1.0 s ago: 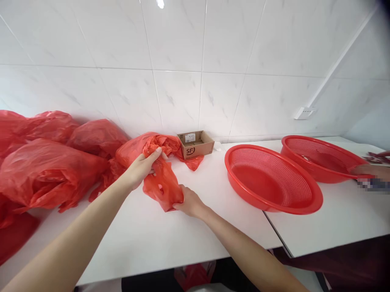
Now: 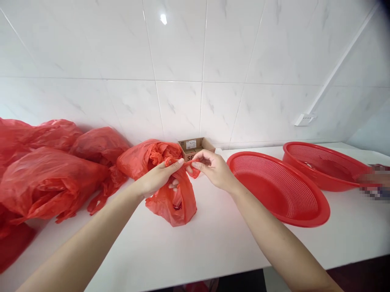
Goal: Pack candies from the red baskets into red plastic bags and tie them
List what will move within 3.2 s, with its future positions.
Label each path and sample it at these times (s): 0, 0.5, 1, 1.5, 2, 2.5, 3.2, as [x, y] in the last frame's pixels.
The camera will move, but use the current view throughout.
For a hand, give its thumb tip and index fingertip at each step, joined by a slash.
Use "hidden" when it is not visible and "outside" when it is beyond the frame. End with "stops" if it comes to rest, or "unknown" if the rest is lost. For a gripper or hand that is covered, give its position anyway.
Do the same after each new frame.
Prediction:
small red plastic bag: [174, 200] [189, 206] [185, 207] [186, 206] [185, 219] [188, 215] [187, 213]
left hand: [185, 159]/[191, 172] [179, 186]/[187, 186] [162, 202]/[170, 198] [176, 198]/[182, 192] [174, 213]/[179, 206] [172, 215]/[176, 208] [175, 202]/[179, 196]
right hand: [192, 164]/[192, 165] [192, 170]/[184, 167] [205, 180]/[204, 185] [195, 185]/[192, 184] [195, 191]/[192, 193] [201, 189]/[198, 191] [196, 191]/[196, 194]

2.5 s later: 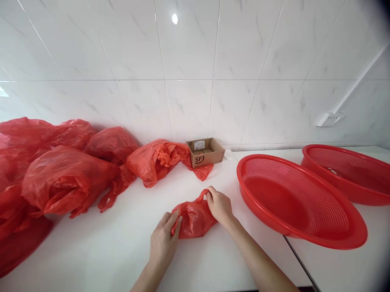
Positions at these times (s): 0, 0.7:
left hand: [178, 217]/[182, 209] [181, 203]/[185, 197]

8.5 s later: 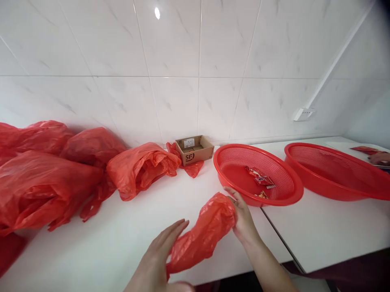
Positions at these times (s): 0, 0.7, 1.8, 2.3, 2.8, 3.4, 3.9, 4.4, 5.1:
small red plastic bag: [204, 231] [179, 230] [202, 217] [193, 228] [203, 215] [231, 245] [224, 230] stops
red and white candy packets: [253, 173] [253, 173] [253, 173] [253, 173] [253, 173] [247, 168] [242, 164] [208, 217] [215, 217]
red candy packets with lettering: [265, 181] [265, 181] [265, 181] [265, 181] [265, 181] [265, 181] [265, 181] [265, 181] [253, 180]
left hand: [193, 277]/[188, 222] [158, 218]/[174, 214] [190, 222]/[187, 211] [177, 216]/[180, 194] [173, 213]/[179, 197] [198, 210]/[201, 203] [192, 206]/[197, 198] [190, 212]/[194, 195] [183, 219]/[194, 197]
right hand: [222, 198]/[224, 188] [190, 230]/[189, 214] [218, 201]/[217, 199] [204, 221]/[192, 218] [225, 233]/[207, 219] [250, 179]/[246, 167] [233, 166]/[232, 164] [214, 209]/[208, 192] [254, 188]/[253, 181]

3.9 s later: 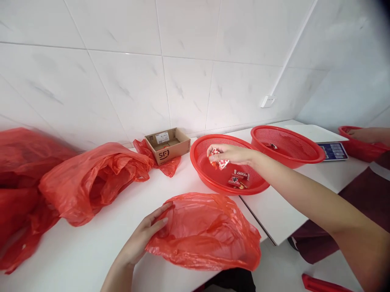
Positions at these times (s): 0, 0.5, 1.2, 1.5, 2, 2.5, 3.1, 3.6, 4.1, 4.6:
small red plastic bag: [206, 233] [201, 233] [203, 236] [205, 241] [198, 243] [200, 244] [200, 242] [203, 250] [196, 251] [200, 256]
red and white candy packets: [218, 159] [187, 225] [194, 226] [194, 225] [187, 221] [190, 226] [193, 224] [189, 226] [186, 228] [193, 228]
red candy packets with lettering: [239, 176] [239, 176] [230, 171] [217, 168] [185, 234] [185, 240] [189, 235] [186, 240] [182, 243] [189, 242]
gold and red candy packet: [238, 185] [238, 185] [238, 185] [238, 185] [238, 185] [238, 185] [239, 185] [189, 222] [174, 262] [176, 263]
left hand: [168, 215]/[174, 203] [165, 225]/[170, 201] [155, 240]/[170, 205] [156, 238]/[168, 202] [159, 238]/[167, 201] [156, 239]/[166, 202] [159, 235]/[168, 202] [160, 236]/[167, 201] [161, 238]/[168, 201] [155, 252]/[155, 234]
right hand: [210, 163]/[209, 160] [192, 217]/[185, 196] [232, 179]/[230, 172] [217, 169]/[217, 161] [194, 223]/[184, 204] [227, 167]/[219, 157] [239, 195]/[237, 186] [192, 210]/[198, 204] [204, 233]/[192, 217] [246, 249]/[236, 261]

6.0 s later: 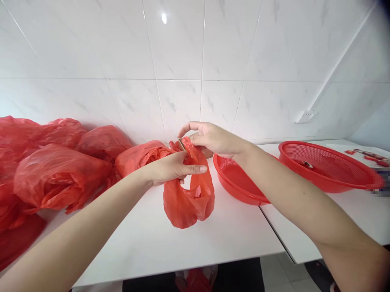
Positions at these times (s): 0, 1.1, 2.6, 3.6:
small red plastic bag: [189, 193] [189, 201] [186, 224] [191, 231]
left hand: [207, 167]/[206, 160] [180, 168]/[189, 164] [166, 219]/[171, 218] [172, 229]/[182, 210]
right hand: [189, 144]/[181, 139] [188, 168]/[180, 169] [203, 189]/[200, 191] [197, 203]/[195, 209]

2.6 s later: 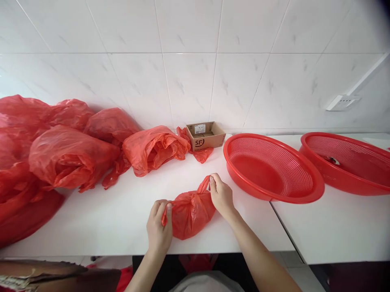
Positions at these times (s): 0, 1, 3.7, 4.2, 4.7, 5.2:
small red plastic bag: [191, 213] [195, 219] hidden hidden hidden hidden
bundle of red plastic bags: [155, 149] [155, 149] [155, 149] [153, 146] [154, 146] [152, 159]
red plastic basket: [349, 161] [349, 161] [349, 161] [349, 161] [309, 197] [280, 167]
left hand: [171, 206]/[176, 206] [177, 215]/[187, 198] unknown
right hand: [211, 179]/[206, 181] [203, 193]/[200, 197] [204, 217]/[202, 216] unknown

